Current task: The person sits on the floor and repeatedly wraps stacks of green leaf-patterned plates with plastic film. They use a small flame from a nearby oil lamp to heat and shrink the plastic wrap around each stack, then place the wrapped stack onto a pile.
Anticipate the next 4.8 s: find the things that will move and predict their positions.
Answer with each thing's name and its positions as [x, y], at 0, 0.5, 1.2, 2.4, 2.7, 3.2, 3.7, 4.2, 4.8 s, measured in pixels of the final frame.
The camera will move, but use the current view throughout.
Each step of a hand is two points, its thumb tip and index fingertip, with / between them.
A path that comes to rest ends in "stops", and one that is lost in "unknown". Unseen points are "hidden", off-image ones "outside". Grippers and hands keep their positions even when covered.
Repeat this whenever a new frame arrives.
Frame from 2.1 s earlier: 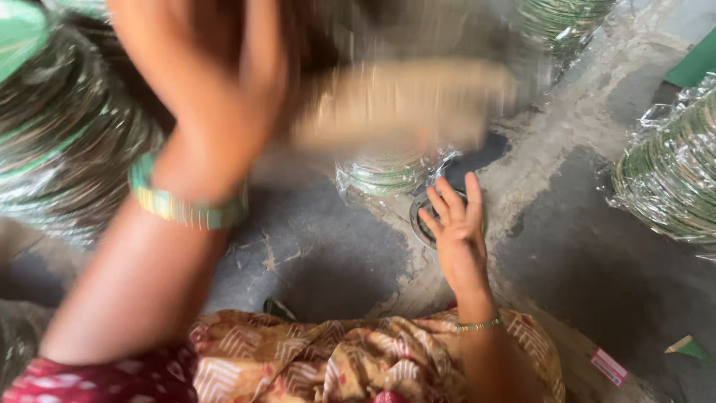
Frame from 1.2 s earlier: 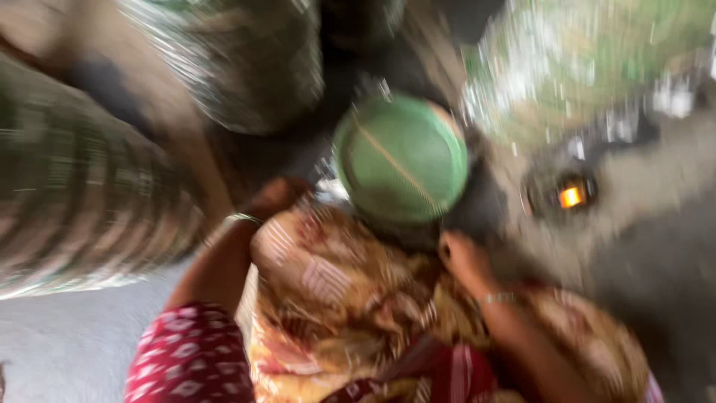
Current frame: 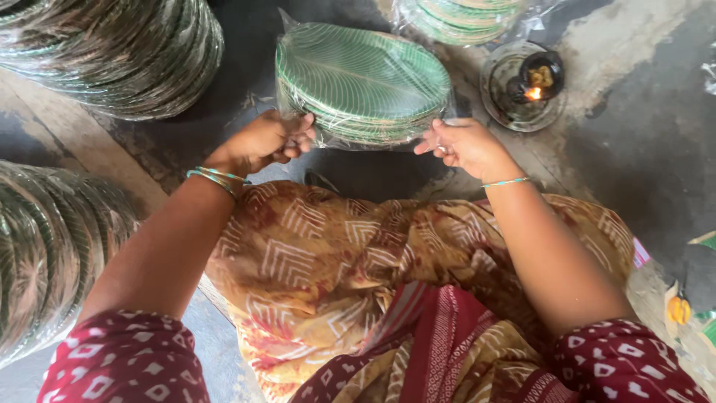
plastic-wrapped stack of green leaf-patterned plates: [362, 85] [441, 184] [395, 133] [431, 122] [437, 136] [433, 137] [435, 136] [428, 122] [379, 77]
left hand: [308, 116]/[312, 137] [261, 163]/[264, 167] [339, 50]/[333, 48] [422, 24]/[431, 20] [428, 73]/[446, 63] [359, 31]/[356, 56] [407, 114]/[372, 102] [398, 91]/[373, 63] [332, 139]/[318, 70]
right hand: [437, 123]/[432, 137] [603, 122]/[601, 120] [478, 103]/[482, 101] [485, 147]/[503, 114] [475, 106]/[476, 87] [487, 89]/[493, 87] [511, 120]/[508, 120] [511, 120]/[518, 112] [429, 138]/[450, 114]

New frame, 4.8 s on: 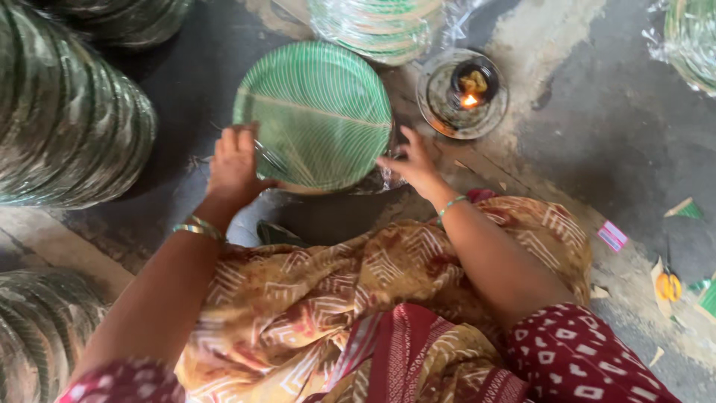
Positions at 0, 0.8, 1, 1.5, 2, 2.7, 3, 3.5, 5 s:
plastic-wrapped stack of green leaf-patterned plates: [313, 116] [312, 154] [373, 196] [332, 167] [404, 134] [394, 155] [396, 168] [414, 137] [261, 119]
left hand: [282, 186]/[251, 127] [215, 162]/[207, 152] [192, 69]/[167, 69] [260, 119]/[252, 116] [338, 69]/[336, 69] [308, 78]/[310, 76] [362, 121]/[368, 107] [304, 88]/[319, 110] [259, 173]/[209, 139]
right hand: [378, 159]/[397, 129] [480, 116]/[474, 129] [494, 34]/[482, 38] [422, 105]/[415, 106] [475, 97]/[476, 91] [439, 141]/[443, 111] [400, 127]/[393, 113] [469, 91]/[470, 84] [339, 140]/[356, 118]

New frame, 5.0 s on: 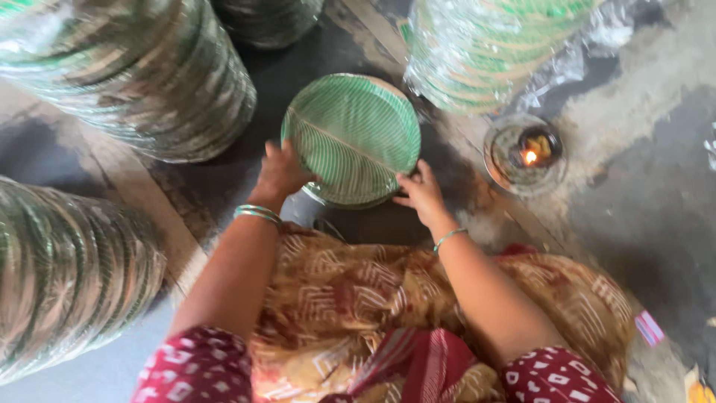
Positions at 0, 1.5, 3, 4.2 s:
plastic-wrapped stack of green leaf-patterned plates: [351, 140] [358, 39] stops
plastic-wrapped stack of green leaf-patterned plates: hidden outside [291, 165] [373, 142]
left hand: [320, 183]/[287, 142] outside [241, 149]/[240, 105] [322, 165]/[308, 174]
right hand: [397, 176]/[414, 162] [365, 203]/[373, 159] [423, 161]/[403, 144] [412, 189]/[444, 187]

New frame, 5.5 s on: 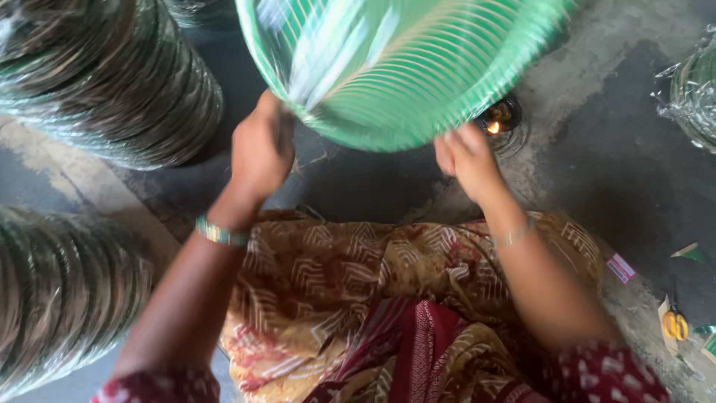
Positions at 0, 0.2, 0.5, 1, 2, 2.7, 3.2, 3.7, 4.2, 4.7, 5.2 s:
plastic-wrapped stack of green leaf-patterned plates: [403, 50] [377, 130] [406, 174] [432, 167] [424, 178] [419, 175] [408, 154] [378, 125] [368, 138] [447, 217] [393, 174]
left hand: [285, 110]/[292, 104] [297, 112]/[298, 104] [369, 107]/[366, 105] [417, 91]/[412, 93] [368, 91]/[371, 105] [394, 162]/[363, 150] [374, 143]/[356, 113] [354, 187]/[339, 123] [310, 190]/[307, 196] [306, 129]/[291, 120] [325, 113]/[321, 104]
right hand: [443, 136]/[434, 143] [460, 132]/[454, 139] [475, 141]/[476, 141] [502, 144]/[517, 149] [440, 134]/[445, 129] [489, 154]/[484, 154] [479, 157]/[493, 147] [434, 162]/[450, 142] [417, 194]/[420, 195] [568, 107]/[550, 121] [486, 151]/[483, 150]

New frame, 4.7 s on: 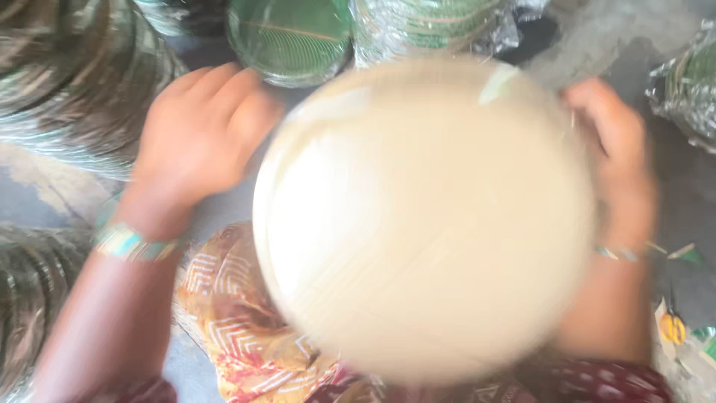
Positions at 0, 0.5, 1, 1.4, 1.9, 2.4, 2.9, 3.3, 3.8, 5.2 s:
plastic-wrapped stack of green leaf-patterned plates: [425, 218] [377, 175] [407, 170] [412, 166] [387, 171] [403, 170] [420, 161] [392, 146] [286, 22] hidden
left hand: [279, 132]/[264, 123] [307, 117]/[303, 108] [364, 105]/[361, 107] [361, 101]/[359, 103] [385, 118]/[386, 112] [341, 94]/[344, 115] [387, 134]/[364, 125] [362, 150]/[341, 90] [262, 109]/[263, 57] outside
right hand: [543, 109]/[528, 123] [467, 154]/[464, 153] [481, 152]/[488, 146] [484, 140]/[493, 137] [422, 151]/[419, 133] [459, 134]/[460, 128] [488, 142]/[482, 144] [473, 148]/[458, 130] [330, 61]/[351, 52] [495, 94]/[493, 65]

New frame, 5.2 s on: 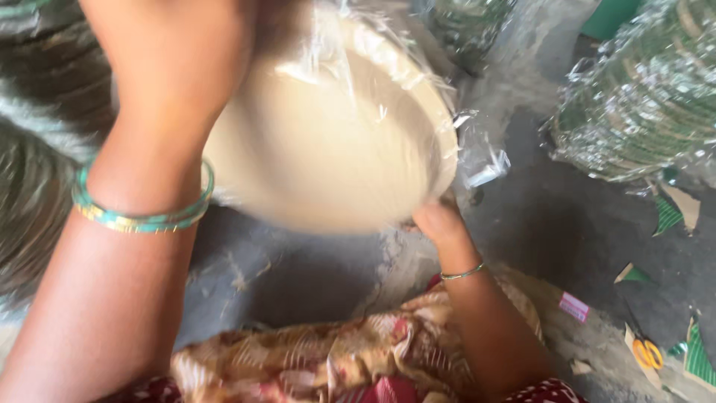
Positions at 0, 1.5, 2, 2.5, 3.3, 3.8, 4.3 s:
plastic-wrapped stack of green leaf-patterned plates: [330, 118] [320, 234] [368, 336] [314, 278] [378, 241] [352, 253] [349, 275]
left hand: outside/[220, 12] [279, 268]/[284, 282] [181, 252]/[161, 265] [246, 225]/[244, 222] [349, 175]/[343, 177] [319, 184]/[322, 185] [286, 205]/[292, 211]
right hand: [424, 186]/[416, 159] [385, 247]/[386, 262] [430, 211]/[420, 199] [390, 232]/[387, 231] [439, 206]/[455, 207] [400, 234]/[398, 216] [348, 227]/[351, 220]

